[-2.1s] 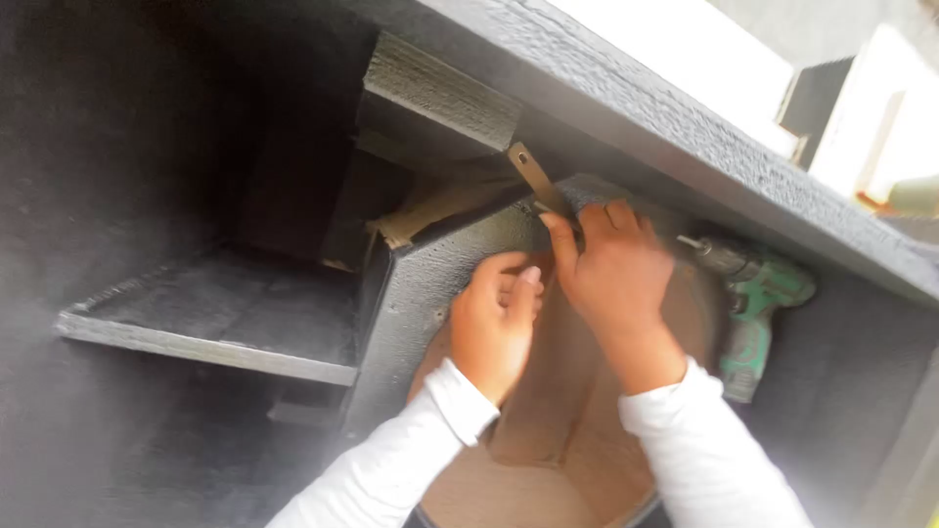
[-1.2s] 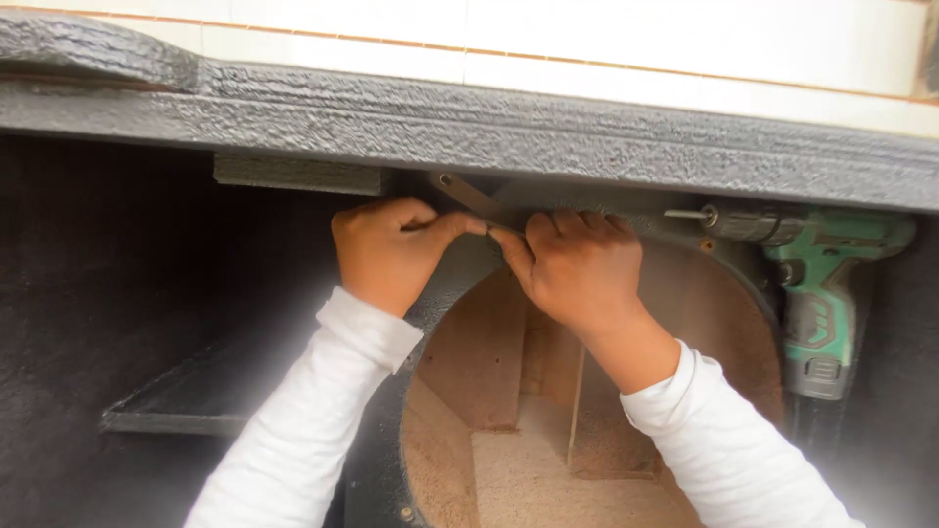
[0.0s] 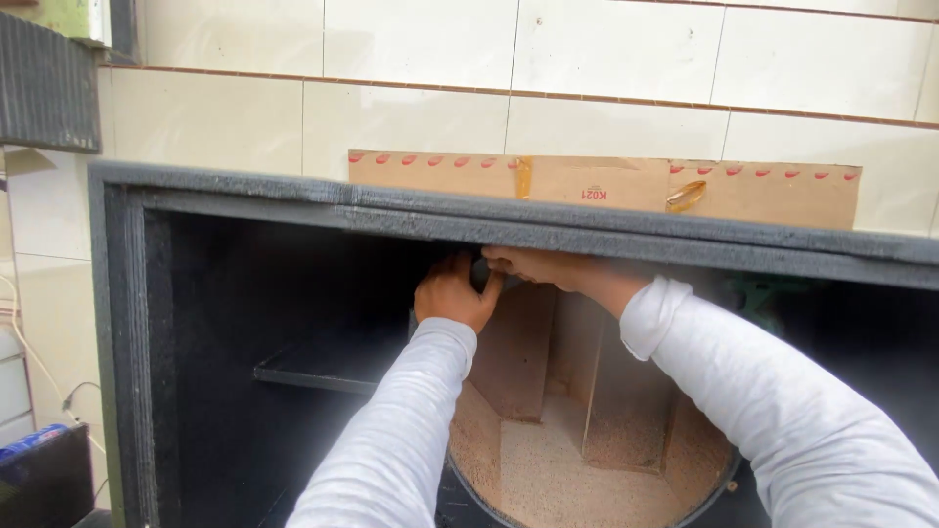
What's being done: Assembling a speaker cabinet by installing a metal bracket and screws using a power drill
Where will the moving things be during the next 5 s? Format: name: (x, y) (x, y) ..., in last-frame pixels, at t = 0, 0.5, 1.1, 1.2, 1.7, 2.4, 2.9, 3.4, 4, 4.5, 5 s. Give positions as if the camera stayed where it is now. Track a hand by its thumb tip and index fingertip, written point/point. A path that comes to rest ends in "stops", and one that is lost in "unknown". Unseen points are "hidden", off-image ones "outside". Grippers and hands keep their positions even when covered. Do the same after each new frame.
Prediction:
L-shaped hex key: hidden hidden hidden hidden (602, 279) (559, 305) (574, 290) (563, 287) (559, 278) (548, 265) (543, 263)
left hand: (498, 272)/(467, 263) (488, 275)/(463, 281) (494, 276)/(464, 272) (497, 273)/(466, 268) (500, 269)/(469, 263) stops
right hand: (486, 248)/(489, 276) (480, 293)/(480, 286) (493, 287)/(493, 260) (499, 278)/(498, 246) (592, 290)/(585, 293) (573, 286)/(570, 290) (578, 287)/(564, 293) (571, 280)/(571, 272) (564, 279)/(570, 271) (555, 248)/(553, 245) (551, 246)/(551, 243)

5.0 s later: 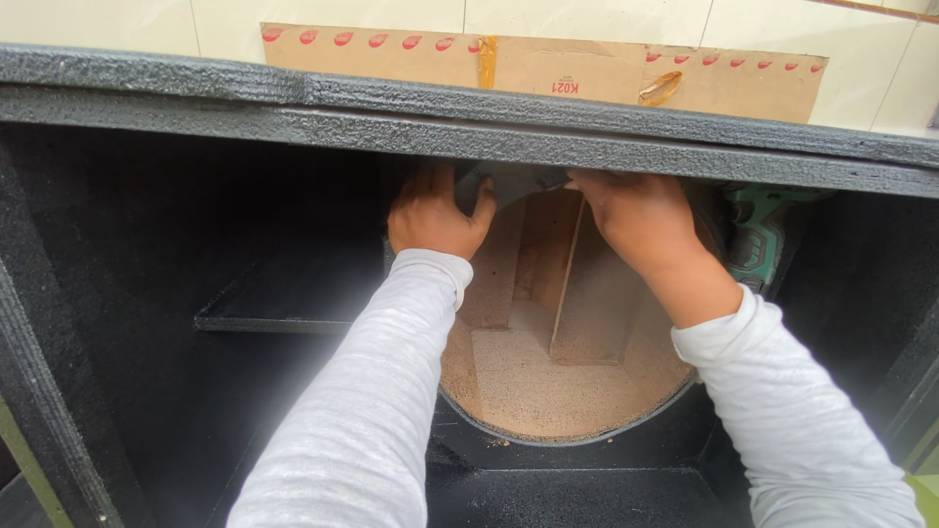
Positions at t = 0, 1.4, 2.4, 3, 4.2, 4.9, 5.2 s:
L-shaped hex key: (552, 185) hidden hidden hidden (484, 182) hidden hidden
left hand: (489, 186)/(450, 177) outside unknown
right hand: (563, 163)/(561, 159) (575, 175)/(601, 183) (519, 258)/(528, 222) (513, 260)/(540, 233) (477, 174)/(506, 183) (499, 131)/(522, 158) (517, 139)/(533, 158)

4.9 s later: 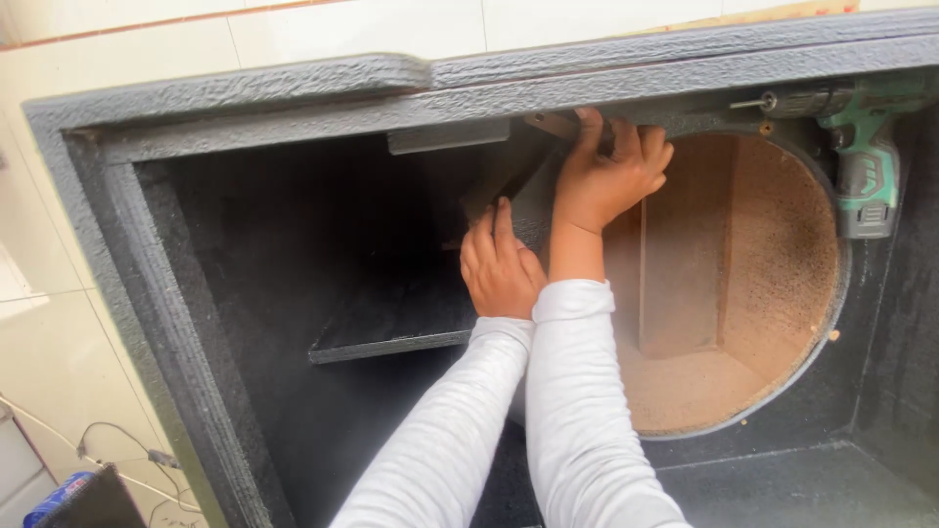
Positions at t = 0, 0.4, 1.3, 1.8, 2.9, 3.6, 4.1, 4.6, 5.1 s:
L-shaped hex key: hidden hidden (573, 150) (578, 139) (673, 172) (650, 184) (648, 185) (683, 151) (673, 134)
left hand: (513, 239)/(501, 196) (530, 235)/(504, 196) (541, 231)/(509, 195) stops
right hand: (574, 105)/(600, 126) (591, 111)/(609, 126) (594, 146)/(582, 145) (600, 145)/(588, 141) (685, 163)/(665, 169) (662, 159)/(653, 182) (662, 164)/(651, 185) (671, 153)/(664, 151) (662, 128)/(664, 151)

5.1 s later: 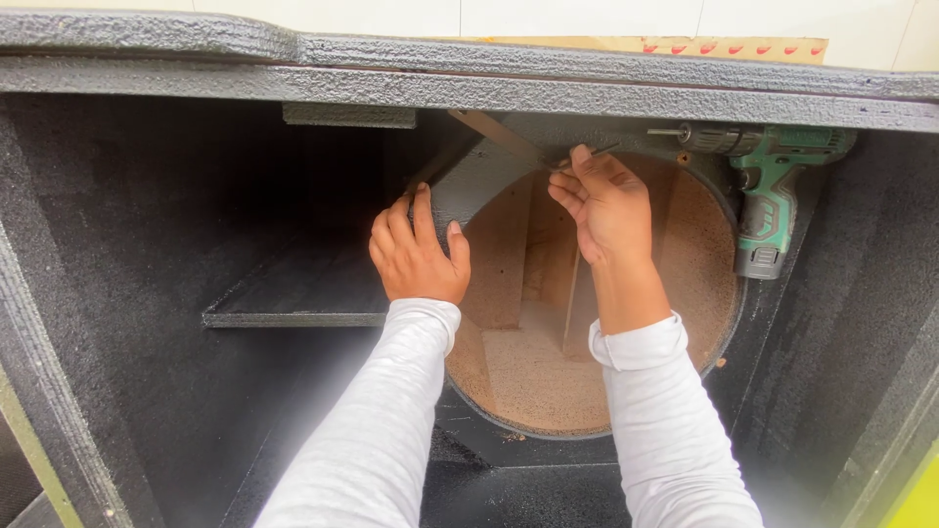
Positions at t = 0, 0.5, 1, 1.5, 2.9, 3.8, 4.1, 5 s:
L-shaped hex key: (590, 154) (585, 147) (559, 160) hidden (550, 185) (550, 227) (535, 217) (495, 191)
left hand: (454, 225)/(424, 185) (454, 226)/(424, 187) (455, 232)/(419, 191) (338, 253)/(323, 256) (303, 257)/(291, 269) (304, 271)/(308, 269) (305, 271)/(309, 270) (301, 269)/(297, 277)
right hand: (581, 147)/(580, 169) (576, 141)/(603, 128) (558, 165)/(596, 164) (560, 155)/(603, 157) (544, 230)/(556, 169) (552, 243)/(536, 208) (536, 234)/(556, 210) (504, 189)/(497, 181)

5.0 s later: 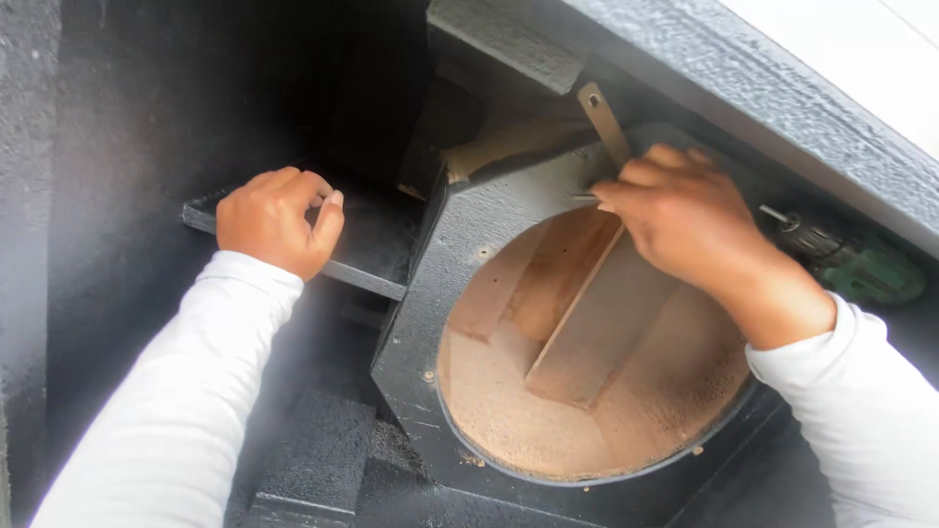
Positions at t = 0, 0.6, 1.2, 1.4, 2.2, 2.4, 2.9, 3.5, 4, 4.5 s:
L-shaped hex key: (587, 197) (618, 222) (650, 248) (660, 257) (632, 212) (628, 207) (626, 218) (601, 219) (581, 220) (583, 218)
left hand: (329, 192)/(319, 199) (337, 188)/(319, 195) (325, 184)/(321, 196) (325, 184)/(317, 197) (333, 179)/(318, 185) (332, 180)/(317, 185) (332, 176)/(317, 183) (334, 180)/(323, 181) (347, 188)/(352, 190) (313, 177)/(317, 184)
right hand: (599, 199)/(592, 187) (577, 216)/(617, 236) (608, 282)/(596, 267) (667, 252)/(679, 245) (672, 203)/(653, 207) (665, 200)/(650, 206) (661, 205)/(646, 212) (595, 227)/(591, 208) (602, 203)/(609, 176) (598, 205)/(606, 172)

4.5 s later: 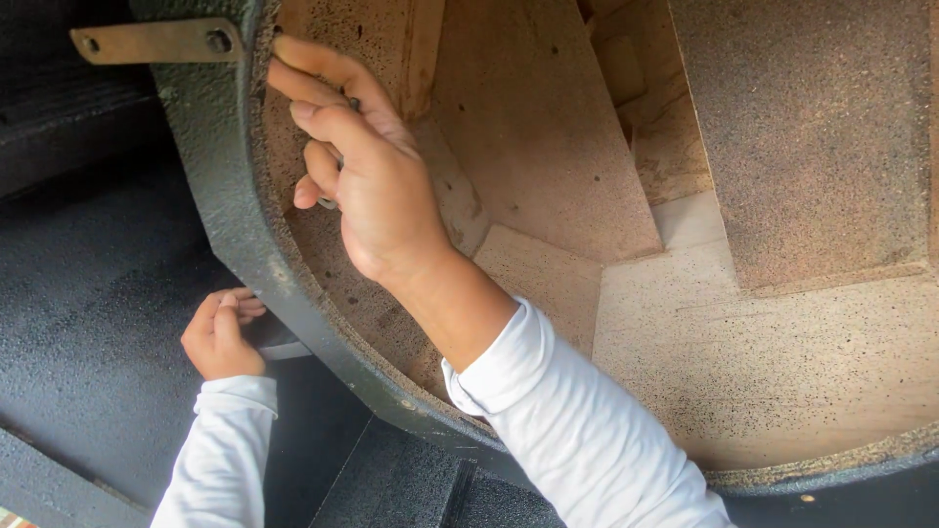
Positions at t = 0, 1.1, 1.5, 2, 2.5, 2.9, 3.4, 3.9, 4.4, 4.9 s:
L-shaped hex key: (343, 132) (343, 146) (350, 156) (339, 163) (328, 122) (318, 63) (391, 80) (366, 124) (344, 162) (365, 136)
small wood splinter: hidden hidden hidden hidden (299, 63) (307, 77) (318, 97) hidden hidden hidden
left hand: (227, 300)/(253, 294) (228, 304)/(251, 298) (229, 305)/(250, 300) (229, 305)/(250, 300) (232, 304)/(257, 296) (231, 303)/(256, 294) (230, 299)/(253, 292) (219, 299)/(240, 293) (223, 297)/(238, 297) (217, 295)/(233, 297)
right hand: (302, 111)/(284, 51) (296, 114)/(277, 45) (314, 118)/(275, 54) (310, 143)/(294, 58) (273, 91)/(274, 32) (278, 77)/(267, 20) (329, 116)/(310, 62) unknown

